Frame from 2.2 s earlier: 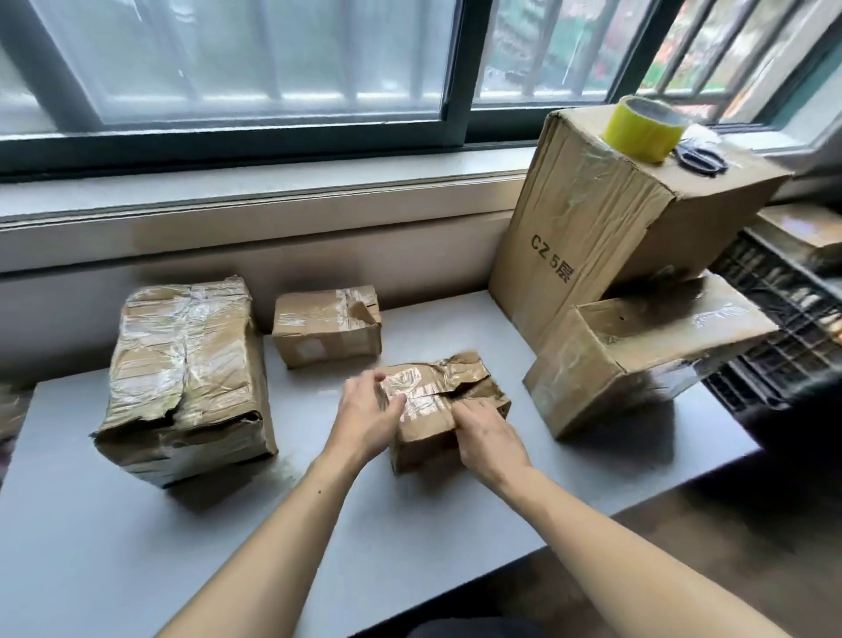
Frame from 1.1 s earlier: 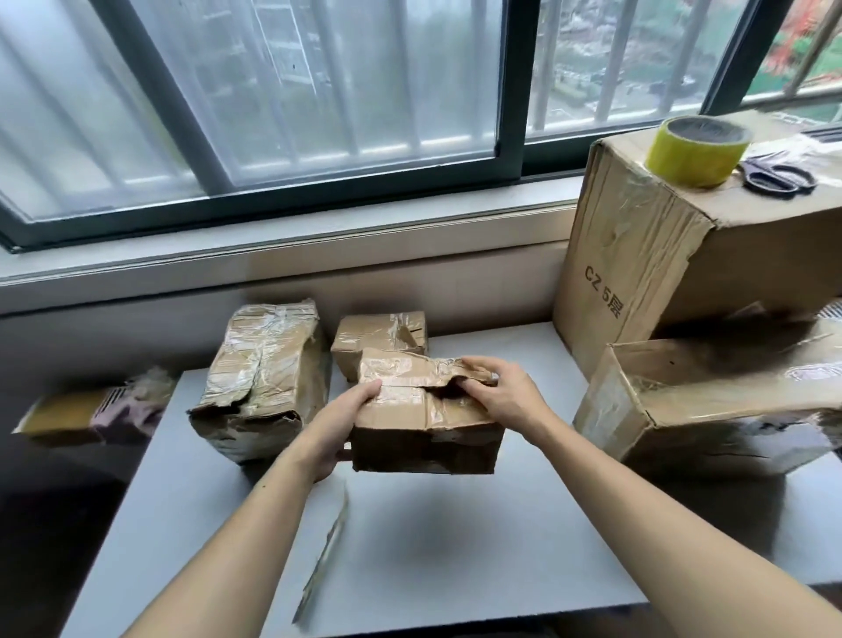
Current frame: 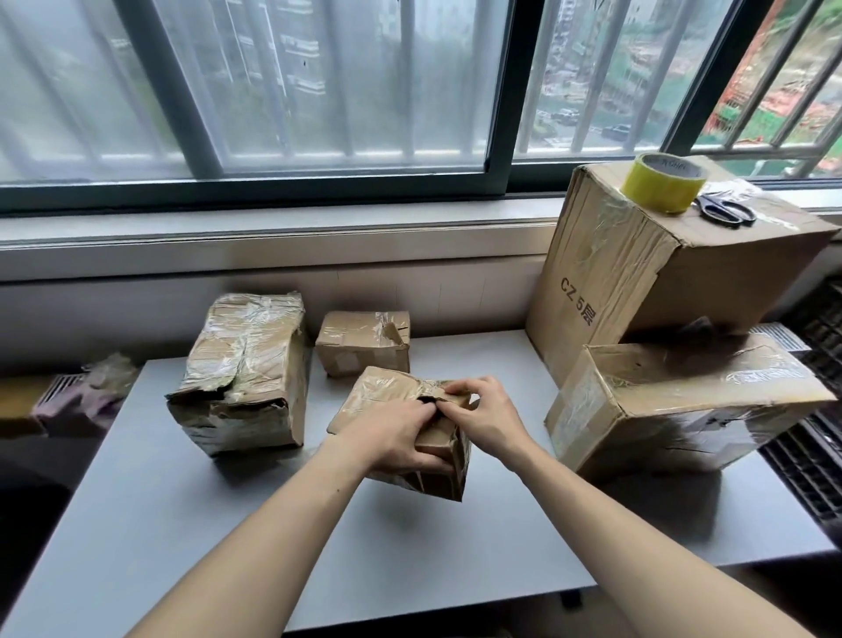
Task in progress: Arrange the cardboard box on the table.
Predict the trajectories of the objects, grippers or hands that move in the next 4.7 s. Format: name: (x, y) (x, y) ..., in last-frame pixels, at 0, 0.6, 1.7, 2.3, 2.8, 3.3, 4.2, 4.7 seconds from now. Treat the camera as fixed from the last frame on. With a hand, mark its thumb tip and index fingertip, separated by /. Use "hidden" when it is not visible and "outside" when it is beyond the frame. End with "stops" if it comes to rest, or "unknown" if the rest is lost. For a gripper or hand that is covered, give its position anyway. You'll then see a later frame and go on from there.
small crumpled cardboard box: (405, 430) (423, 424) (424, 437) (419, 438) (439, 430) (436, 431) stops
left hand: (450, 465)/(433, 422) (414, 454)/(437, 409) (399, 452)/(396, 454) (402, 461)/(388, 476) (390, 420)/(379, 425) (390, 412)/(385, 425) (380, 417)/(386, 424) (384, 417)/(379, 428)
right hand: (439, 403)/(442, 393) (452, 400)/(463, 407) (418, 460)/(424, 476) (431, 450)/(417, 473) (429, 437)/(428, 464) (458, 429)/(473, 400) (463, 422)/(472, 411) (467, 419)/(472, 412)

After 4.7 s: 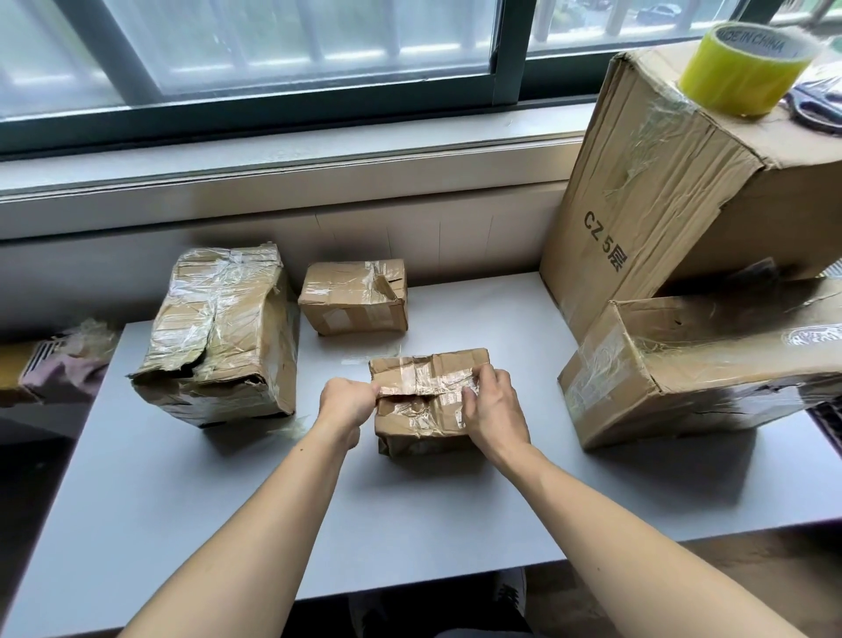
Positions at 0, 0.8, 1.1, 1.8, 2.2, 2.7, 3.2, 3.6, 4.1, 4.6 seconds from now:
left hand: (377, 385)/(371, 398) (370, 399)/(377, 399) (377, 404)/(375, 397) (371, 403)/(376, 396) (381, 404)/(380, 401) (372, 407)/(370, 410) (375, 400)/(375, 404) (385, 400)/(377, 403) (381, 403)/(370, 414) (373, 399)/(355, 396)
right hand: (469, 386)/(475, 375) (473, 386)/(469, 372) (422, 403)/(423, 399) (391, 405)/(388, 407) (388, 405)/(384, 408) (395, 385)/(391, 381) (470, 378)/(480, 381) (470, 378)/(478, 381) (472, 376)/(478, 390) (476, 375)/(476, 397)

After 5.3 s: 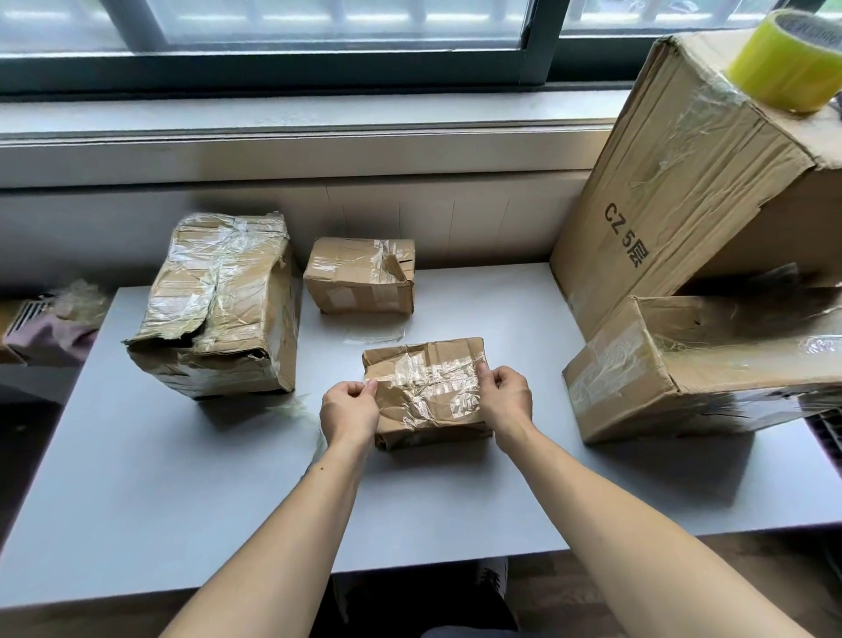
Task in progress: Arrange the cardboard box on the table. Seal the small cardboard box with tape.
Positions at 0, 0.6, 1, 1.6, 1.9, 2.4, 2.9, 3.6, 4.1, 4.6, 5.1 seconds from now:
yellow tape roll: (791, 60) (791, 60) (791, 60) (791, 60) (791, 60) (791, 60) (765, 60) (490, 179) (371, 282) (366, 321) (393, 293)
left hand: (372, 379)/(373, 392) (376, 382)/(374, 391) (367, 377)/(366, 378) (375, 387)/(368, 386) (351, 334)/(342, 345) (457, 225)/(465, 241) (580, 140)/(579, 152) (562, 110)/(468, 102) (363, 232)/(369, 235) (324, 278)/(333, 278) (367, 274)/(379, 280)
right hand: (483, 363)/(486, 390) (482, 363)/(488, 391) (476, 357)/(481, 379) (489, 381)/(477, 390) (484, 345)/(491, 331) (581, 197)/(561, 212) (781, 44)/(791, 26) (512, 179)/(500, 177) (364, 261)/(356, 271) (353, 320)/(345, 311) (391, 287)/(372, 287)

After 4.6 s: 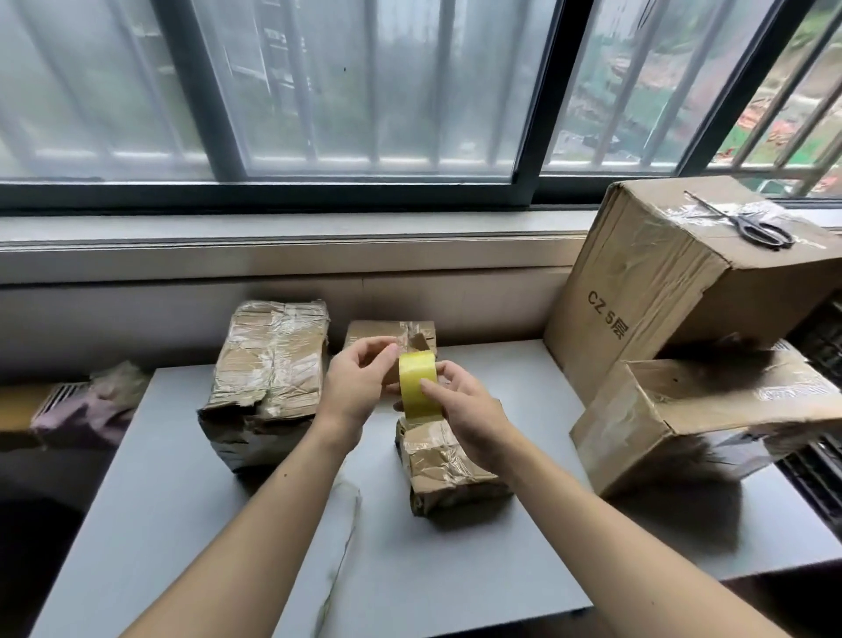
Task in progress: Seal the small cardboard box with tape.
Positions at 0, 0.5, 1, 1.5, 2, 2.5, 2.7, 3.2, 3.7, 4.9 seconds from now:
small crumpled cardboard box: (450, 466) (450, 466) (450, 466) (450, 466) (450, 466) (450, 466) (450, 466) (450, 466) (461, 460) (469, 450)
yellow tape roll: (418, 384) (442, 361) (459, 360) (466, 376) (454, 387) (452, 421) (457, 426) (472, 439) (499, 438) (461, 423)
left hand: (395, 348)/(401, 349) (426, 345)/(437, 349) (444, 367)/(459, 354) (445, 361)/(448, 364) (430, 357)/(435, 366) (436, 351)/(431, 346) (427, 365)/(428, 366) (453, 366)/(456, 361) (421, 418)/(423, 422) (419, 366)/(420, 369)
right hand: (418, 380)/(411, 374) (449, 354)/(432, 354) (470, 356)/(454, 364) (457, 392)/(457, 374) (443, 386)/(453, 388) (449, 379)/(469, 416) (454, 393)/(456, 417) (467, 385)/(467, 394) (501, 389)/(496, 395) (451, 398)/(457, 414)

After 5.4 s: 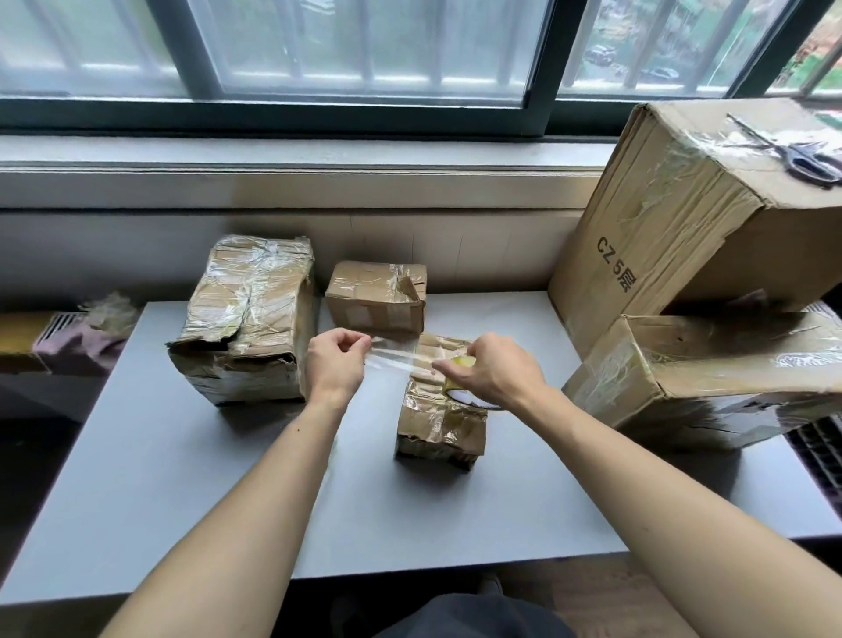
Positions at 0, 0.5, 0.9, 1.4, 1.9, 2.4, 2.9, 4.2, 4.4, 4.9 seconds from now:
small crumpled cardboard box: (443, 401) (443, 401) (443, 401) (443, 401) (444, 394) (439, 380) (435, 376) (434, 381) (437, 382) (447, 383)
yellow tape roll: (475, 383) (452, 396) (472, 410) (476, 414) (458, 408) (435, 397) (432, 399) (459, 406) (484, 420) (480, 445)
left hand: (366, 337)/(369, 344) (377, 405)/(378, 411) (401, 417)/(401, 424) (398, 415)/(396, 421) (399, 381)/(401, 381) (445, 447)/(402, 364) (448, 435)/(406, 371) (444, 437)/(435, 405) (445, 436)/(429, 404) (436, 449)/(449, 403)
right hand: (434, 357)/(469, 375) (425, 357)/(449, 383) (442, 376)/(468, 396) (458, 382)/(466, 391) (458, 372)/(465, 395) (448, 362)/(464, 404) (432, 355)/(452, 396) (462, 360)/(491, 404) (475, 370)/(511, 410) (493, 409)/(512, 444)

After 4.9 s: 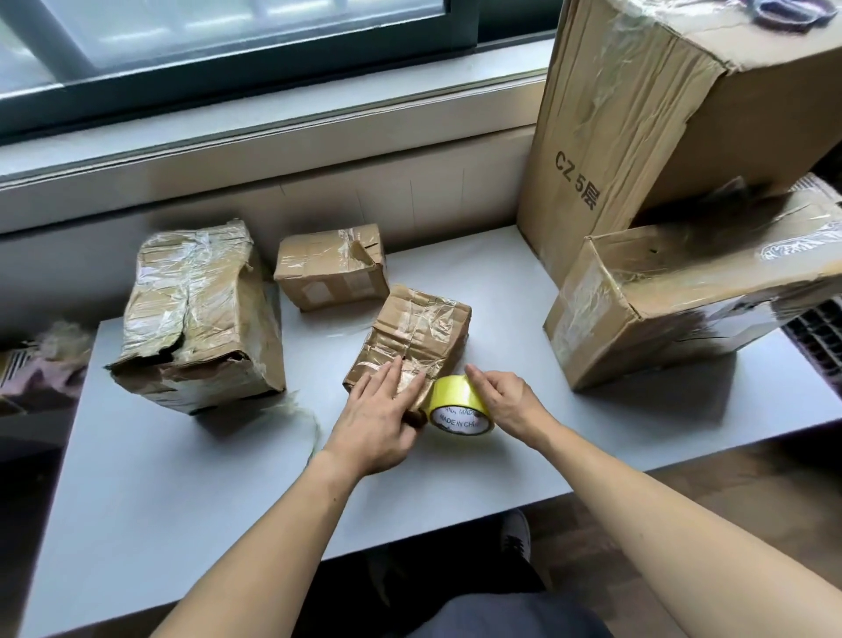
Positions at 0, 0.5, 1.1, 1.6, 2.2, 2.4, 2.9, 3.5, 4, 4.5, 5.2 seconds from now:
small crumpled cardboard box: (409, 350) (415, 352) (414, 351) (415, 315) (387, 348) (390, 351) (388, 348) (389, 343) (425, 357) (425, 373) (431, 376)
yellow tape roll: (459, 405) (457, 418) (460, 419) (445, 356) (448, 373) (444, 373) (448, 372) (448, 364) (408, 368) (408, 378) (411, 394)
left hand: (413, 418)/(422, 367) (434, 388)/(404, 361) (434, 404)/(404, 398) (386, 333)/(383, 356) (344, 361)/(344, 392) (346, 366)/(348, 371) (407, 391)/(373, 353) (404, 371)/(392, 362) (377, 378)/(386, 343) (393, 400)/(391, 397) (425, 422)/(415, 394)
right hand: (467, 366)/(492, 398) (454, 393)/(479, 419) (454, 383)/(464, 406) (444, 316)/(483, 340) (413, 335)/(453, 360) (414, 342)/(451, 363) (419, 331)/(457, 358) (426, 329)/(459, 350) (401, 323)/(423, 349) (390, 330)/(422, 354) (377, 364)/(421, 381)

